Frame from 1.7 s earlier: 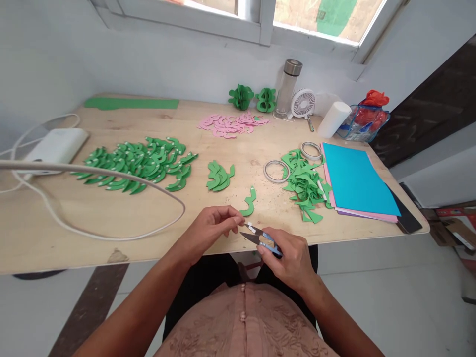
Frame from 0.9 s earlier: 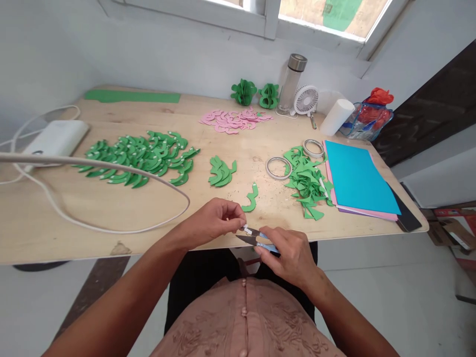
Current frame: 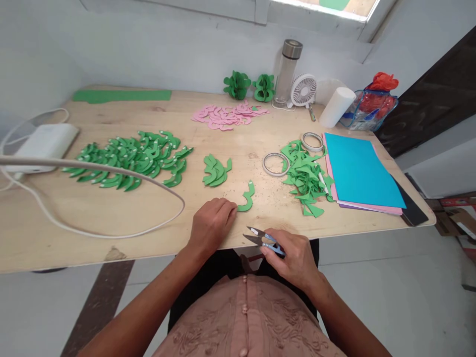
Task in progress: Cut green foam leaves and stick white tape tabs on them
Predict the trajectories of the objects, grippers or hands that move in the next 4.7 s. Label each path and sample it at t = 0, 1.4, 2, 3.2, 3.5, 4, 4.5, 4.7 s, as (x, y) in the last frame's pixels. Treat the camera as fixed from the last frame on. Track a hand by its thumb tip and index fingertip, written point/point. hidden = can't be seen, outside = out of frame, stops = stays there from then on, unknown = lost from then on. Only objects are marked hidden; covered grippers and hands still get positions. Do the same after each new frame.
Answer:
blue-handled thread snips: (265, 241) (268, 237) (267, 237) (272, 230) (273, 231) (268, 217) (242, 200) (245, 198)
left hand: (234, 209)/(235, 213) (235, 217)/(240, 211) (234, 219)/(238, 212) (239, 208)/(237, 211) (243, 209)/(239, 212) (239, 211)/(239, 215) stops
right hand: (264, 249)/(263, 237) (267, 246)/(265, 233) (268, 246)/(265, 233) (269, 237)/(267, 230) (270, 238)/(267, 230) (265, 224)/(262, 221) (246, 208)/(244, 210) (247, 207)/(245, 208)

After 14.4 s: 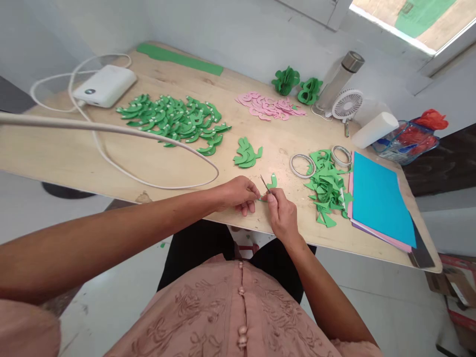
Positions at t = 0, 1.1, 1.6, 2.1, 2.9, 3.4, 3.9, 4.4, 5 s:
blue-handled thread snips: (266, 185) (261, 189) (260, 196) (258, 195) (259, 195) (262, 190) (267, 187) (284, 185) (278, 187)
left hand: (261, 199)/(260, 201) (260, 201)/(261, 205) (258, 201)/(261, 206) (256, 200)/(260, 203) (255, 199)/(260, 203) (252, 204)/(254, 206) (252, 208)/(257, 204) (254, 197)/(257, 199) (257, 200)/(257, 203)
right hand: (270, 197)/(265, 195) (267, 202)/(263, 200) (265, 206)/(261, 202) (264, 206)/(260, 200) (264, 204)/(261, 201) (268, 202)/(262, 199) (273, 198)/(265, 196) (287, 196)/(279, 195) (281, 198)/(275, 197)

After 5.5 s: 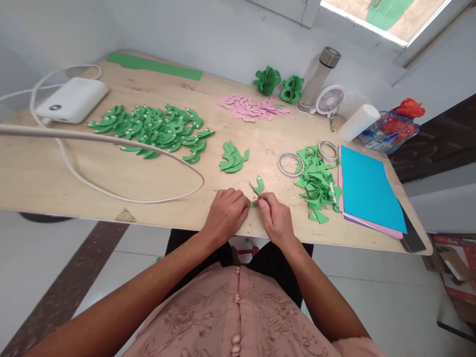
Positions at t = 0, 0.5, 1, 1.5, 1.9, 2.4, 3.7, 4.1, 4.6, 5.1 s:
blue-handled thread snips: (255, 191) (255, 191) (256, 192) (256, 192) (256, 191) (256, 191) (256, 191) (256, 190) (268, 196) (268, 207)
left hand: (248, 205)/(248, 210) (246, 206)/(247, 211) (246, 204)/(248, 209) (247, 202)/(247, 209) (248, 203)/(248, 207) (244, 206)/(247, 208) (245, 220)/(248, 212) (249, 221)/(253, 207) (243, 215)/(243, 213) (242, 204)/(246, 206)
right hand: (260, 203)/(256, 201) (260, 203)/(256, 201) (261, 203)/(256, 201) (261, 203)/(256, 201) (261, 203)/(256, 201) (261, 203)/(257, 201) (261, 203)/(257, 201) (261, 203)/(257, 201) (271, 206)/(268, 205) (267, 215)/(268, 208)

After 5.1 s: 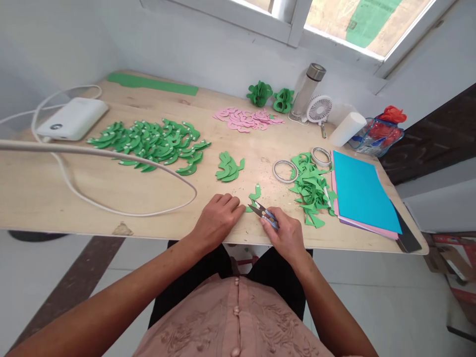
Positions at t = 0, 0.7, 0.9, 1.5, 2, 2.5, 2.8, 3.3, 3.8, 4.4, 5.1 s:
blue-handled thread snips: (264, 214) (255, 219) (254, 220) (252, 219) (253, 220) (253, 220) (256, 216) (261, 211) (266, 206) (281, 202) (272, 207)
left hand: (239, 212)/(242, 214) (237, 211)/(243, 211) (239, 212)/(245, 211) (240, 209)/(244, 211) (241, 211)/(245, 214) (243, 211)/(243, 218) (240, 211)/(242, 215) (248, 216)/(249, 219) (246, 209)/(251, 207) (246, 199)/(250, 199) (256, 205)/(249, 203)
right hand: (263, 221)/(264, 215) (255, 227)/(258, 217) (253, 229)/(255, 218) (253, 227)/(255, 219) (252, 226)/(256, 218) (252, 227)/(256, 219) (257, 223)/(260, 217) (252, 218)/(254, 218) (260, 213)/(260, 217) (272, 208)/(272, 211) (263, 212)/(262, 213)

